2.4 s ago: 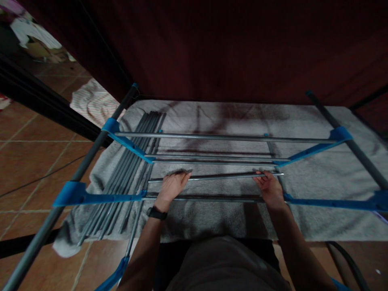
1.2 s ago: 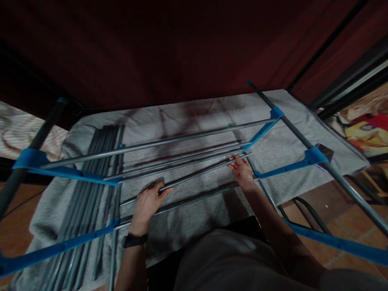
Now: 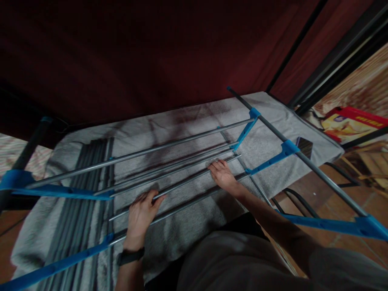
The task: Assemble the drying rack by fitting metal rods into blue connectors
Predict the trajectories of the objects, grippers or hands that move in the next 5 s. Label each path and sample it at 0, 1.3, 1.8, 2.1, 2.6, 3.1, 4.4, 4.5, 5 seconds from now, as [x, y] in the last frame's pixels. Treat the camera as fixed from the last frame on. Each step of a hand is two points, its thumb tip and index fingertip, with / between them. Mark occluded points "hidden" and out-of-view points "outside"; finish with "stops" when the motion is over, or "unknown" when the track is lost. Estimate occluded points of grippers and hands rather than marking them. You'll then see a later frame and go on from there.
left hand: [163, 197]/[157, 195] [150, 199]/[154, 184] [149, 200]/[153, 188] [149, 200]/[153, 188] [149, 201]/[154, 188] [153, 201]/[155, 192] [157, 199]/[158, 196] [157, 199]/[158, 197] [161, 198]/[161, 195]
right hand: [212, 171]/[207, 171] [214, 176]/[207, 173] [215, 175]/[211, 173] [216, 175]/[212, 173] [216, 174]/[213, 172] [219, 170]/[217, 168] [234, 157]/[236, 157] [233, 157]/[235, 158] [231, 159]/[234, 161]

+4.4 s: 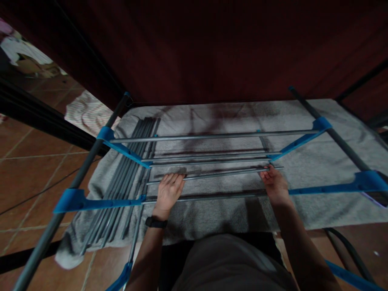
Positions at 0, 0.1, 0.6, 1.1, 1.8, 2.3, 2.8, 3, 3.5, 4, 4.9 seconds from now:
right hand: [269, 166]/[271, 168] [268, 167]/[270, 168] [265, 168]/[268, 171] [263, 170]/[266, 170] [264, 168]/[266, 170] [263, 168]/[265, 169] [264, 169]/[265, 168] [265, 168]/[265, 169] [262, 170]/[262, 168] stops

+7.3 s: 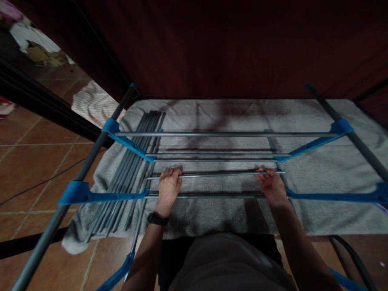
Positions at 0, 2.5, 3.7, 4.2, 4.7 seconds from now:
left hand: [178, 178]/[181, 176] [186, 178]/[185, 177] stops

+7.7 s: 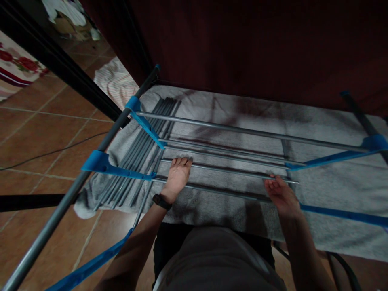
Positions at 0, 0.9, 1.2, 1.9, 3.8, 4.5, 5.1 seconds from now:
silver metal rod: [225, 170] [224, 169] [225, 169] [218, 168] [220, 169] [220, 167] [218, 165]
left hand: [189, 167]/[192, 164] [189, 167]/[192, 164] [188, 167]/[193, 163] [182, 165]/[186, 161] [183, 166]/[188, 159] [181, 164]/[182, 161] [182, 163]/[181, 160]

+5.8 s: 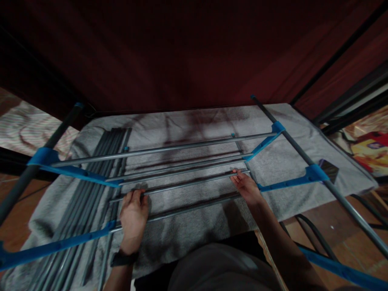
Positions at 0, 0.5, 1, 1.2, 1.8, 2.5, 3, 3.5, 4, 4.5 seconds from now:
silver metal rod: [186, 184] [186, 184] [185, 184] [186, 183] [185, 184] [184, 185] [184, 184] [183, 182] [187, 177] [190, 175]
right hand: [237, 171]/[240, 173] [237, 171]/[240, 173] [237, 171]/[240, 172] [237, 171]/[240, 173] [239, 170]/[242, 173] [239, 170]/[242, 173] [240, 167]/[243, 169] [242, 162]/[245, 167] [245, 155]/[248, 158] [246, 151]/[250, 151]

